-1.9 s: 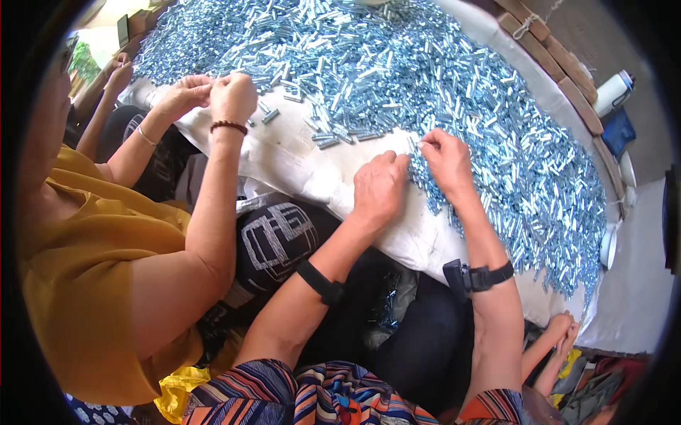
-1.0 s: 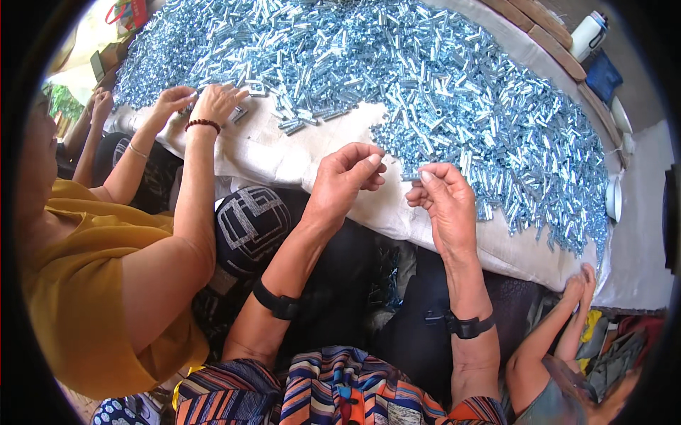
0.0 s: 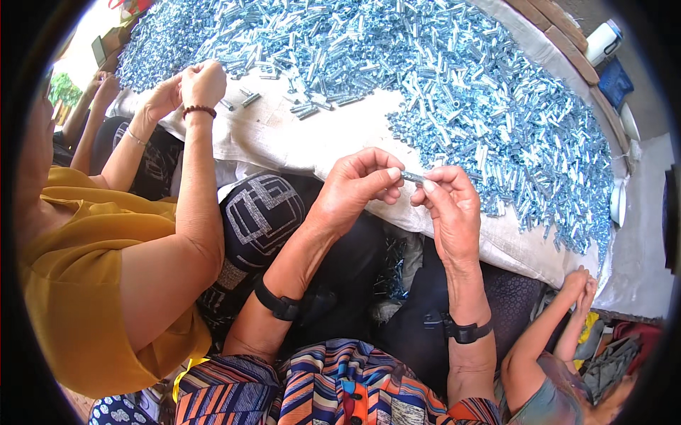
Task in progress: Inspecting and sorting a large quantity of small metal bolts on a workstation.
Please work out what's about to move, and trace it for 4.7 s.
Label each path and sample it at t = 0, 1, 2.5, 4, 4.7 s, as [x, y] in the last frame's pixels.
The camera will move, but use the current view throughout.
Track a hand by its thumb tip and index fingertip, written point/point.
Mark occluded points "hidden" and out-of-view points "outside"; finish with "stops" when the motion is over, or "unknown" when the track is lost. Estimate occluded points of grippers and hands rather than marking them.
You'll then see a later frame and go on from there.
small metal sleeve: hidden hidden [430, 156] [425, 186] hidden
left hand: [394, 170]/[399, 168] [379, 120]/[384, 112] [414, 146]/[415, 142] [416, 187]/[418, 181] [382, 141]/[383, 131]
right hand: [428, 182]/[429, 178] [447, 189]/[444, 192] [441, 159]/[440, 150] [440, 192]/[440, 190] [439, 214]/[439, 214]

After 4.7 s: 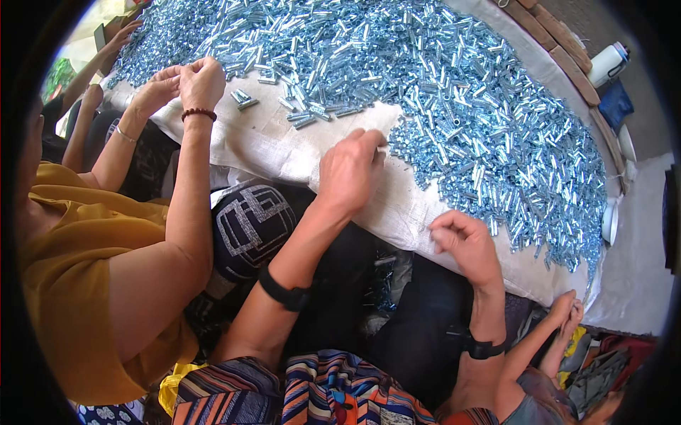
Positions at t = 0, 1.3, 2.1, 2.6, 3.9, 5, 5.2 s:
small metal sleeve: hidden [429, 184] [427, 254] hidden hidden hidden hidden
left hand: [378, 156]/[380, 145] [413, 174]/[416, 172] [417, 215]/[416, 211] [392, 153]/[386, 145] [390, 157]/[384, 150] [402, 185]/[405, 185] [404, 190]/[404, 190]
right hand: [432, 233]/[432, 233] [442, 191]/[439, 184] [439, 255]/[435, 250] [499, 153]/[495, 154] [413, 117]/[411, 115] [434, 205]/[434, 198] [430, 209]/[429, 203]

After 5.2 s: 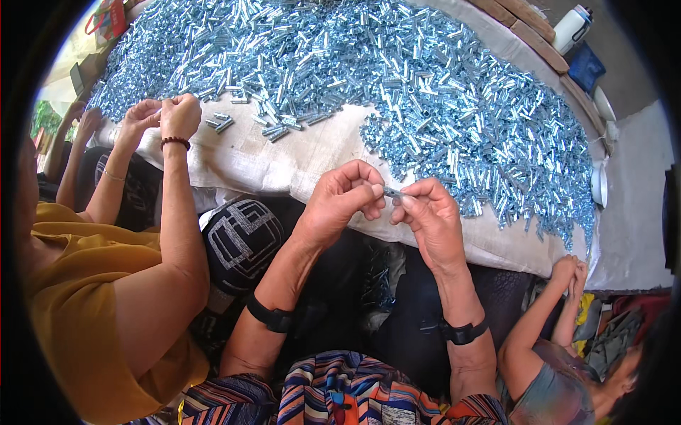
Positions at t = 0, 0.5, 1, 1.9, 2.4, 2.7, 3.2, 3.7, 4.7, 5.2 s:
small metal sleeve: [392, 193] [405, 228] hidden hidden hidden hidden hidden hidden hidden hidden
small metal sleeve: hidden hidden hidden hidden [412, 169] [412, 191] [403, 208] [406, 229] hidden hidden
left hand: [379, 185]/[380, 185] [395, 214]/[391, 214] [358, 128]/[361, 125] [375, 128]/[376, 125] [390, 158]/[399, 159] [391, 184]/[397, 175] [390, 199]/[393, 200] [393, 220]/[396, 222] [371, 161]/[367, 154] [371, 154]/[366, 152]
right hand: [408, 199]/[406, 193] [419, 227]/[416, 224] [427, 184]/[426, 186] [408, 120]/[412, 115] [422, 173]/[416, 170] [422, 195]/[416, 189] [413, 213]/[412, 206] unknown

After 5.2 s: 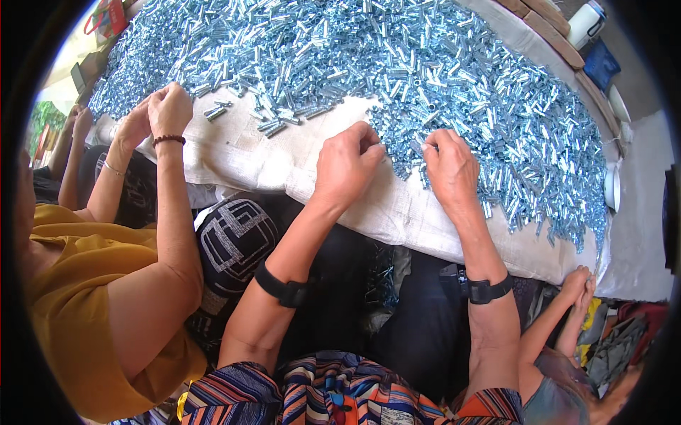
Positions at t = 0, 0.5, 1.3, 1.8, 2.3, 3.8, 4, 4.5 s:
small metal sleeve: [425, 146] [407, 183] [393, 207] [408, 243] hidden hidden hidden hidden
small metal sleeve: hidden hidden hidden hidden hidden [412, 211] [413, 225] [424, 237]
small metal cone nut: hidden [382, 177] [384, 205] hidden hidden hidden hidden hidden
left hand: [376, 150]/[370, 147] [375, 177]/[377, 171] [376, 197]/[379, 200] [402, 241]/[399, 239] [380, 156]/[377, 152] [396, 207]/[400, 205] [400, 219]/[405, 216] [396, 220]/[400, 216]
right hand: [431, 146]/[434, 145] [415, 188]/[414, 184] [410, 211]/[407, 208] [420, 241]/[415, 241] [432, 176]/[431, 169] [429, 215]/[429, 210] [426, 234]/[422, 215] [429, 249]/[421, 227]

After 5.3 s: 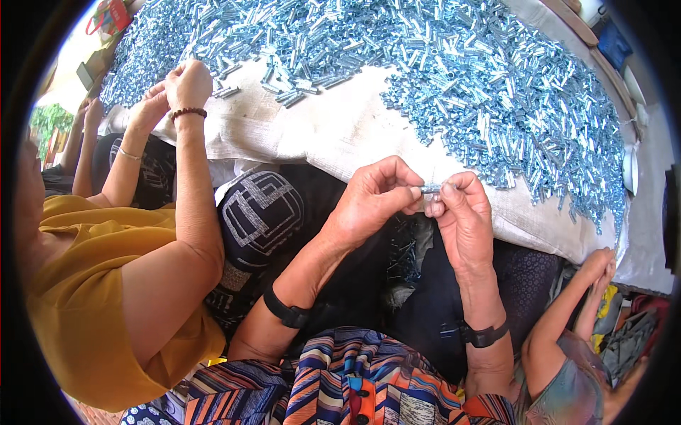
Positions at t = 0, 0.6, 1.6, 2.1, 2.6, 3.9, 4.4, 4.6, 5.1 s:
small metal sleeve: [431, 189] [438, 232] hidden hidden hidden hidden hidden hidden hidden
small metal sleeve: hidden hidden hidden [468, 150] [459, 173] [441, 182] [440, 188] [440, 200] hidden
left hand: [416, 193]/[420, 187] [426, 197]/[424, 192] [374, 96]/[375, 95] [388, 106]/[384, 98] [417, 149]/[417, 147] [419, 178]/[422, 175] [420, 181]/[423, 180] [425, 199]/[424, 195] [400, 147]/[398, 142]
right hand: [448, 185]/[452, 185] [453, 221]/[452, 221] [452, 117]/[454, 111] [467, 157]/[465, 139] [463, 176]/[459, 158] [454, 186]/[458, 180] [449, 192]/[454, 185] [450, 203]/[452, 195] [453, 233]/[450, 225]

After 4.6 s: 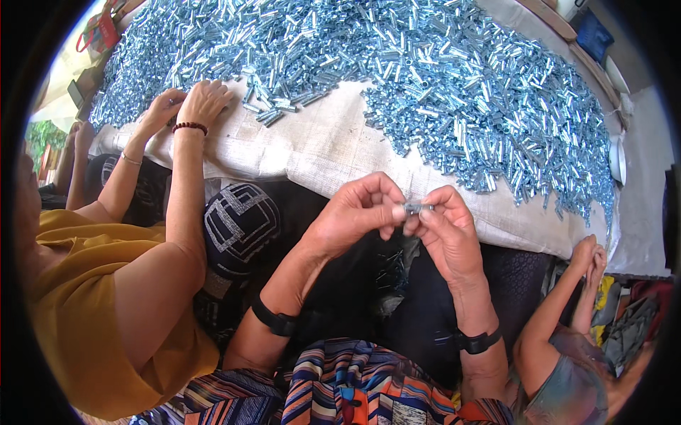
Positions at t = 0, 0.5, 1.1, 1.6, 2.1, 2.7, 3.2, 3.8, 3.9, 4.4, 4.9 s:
small metal sleeve: hidden hidden hidden hidden [428, 141] [463, 157] [442, 194] [442, 227] [441, 233] hidden hidden
small metal cone nut: hidden hidden hidden hidden hidden hidden [423, 189] [433, 224] [435, 231] hidden hidden
left hand: [402, 209]/[402, 205] [378, 159]/[376, 154] [365, 133]/[365, 125] [366, 117]/[359, 113] [391, 114]/[393, 105] [418, 125]/[421, 120] [416, 189]/[421, 186] [426, 219]/[428, 219] [429, 225]/[425, 228] [395, 200]/[390, 200] [373, 141]/[363, 135]
right hand: [428, 210]/[430, 202] [433, 240]/[430, 233] [388, 80]/[393, 79] [399, 100]/[400, 100] [436, 148]/[440, 144] [465, 164]/[468, 155] [453, 202]/[449, 194] [454, 235]/[454, 229] [455, 241]/[453, 234] [447, 230]/[447, 222] [459, 136]/[459, 136]

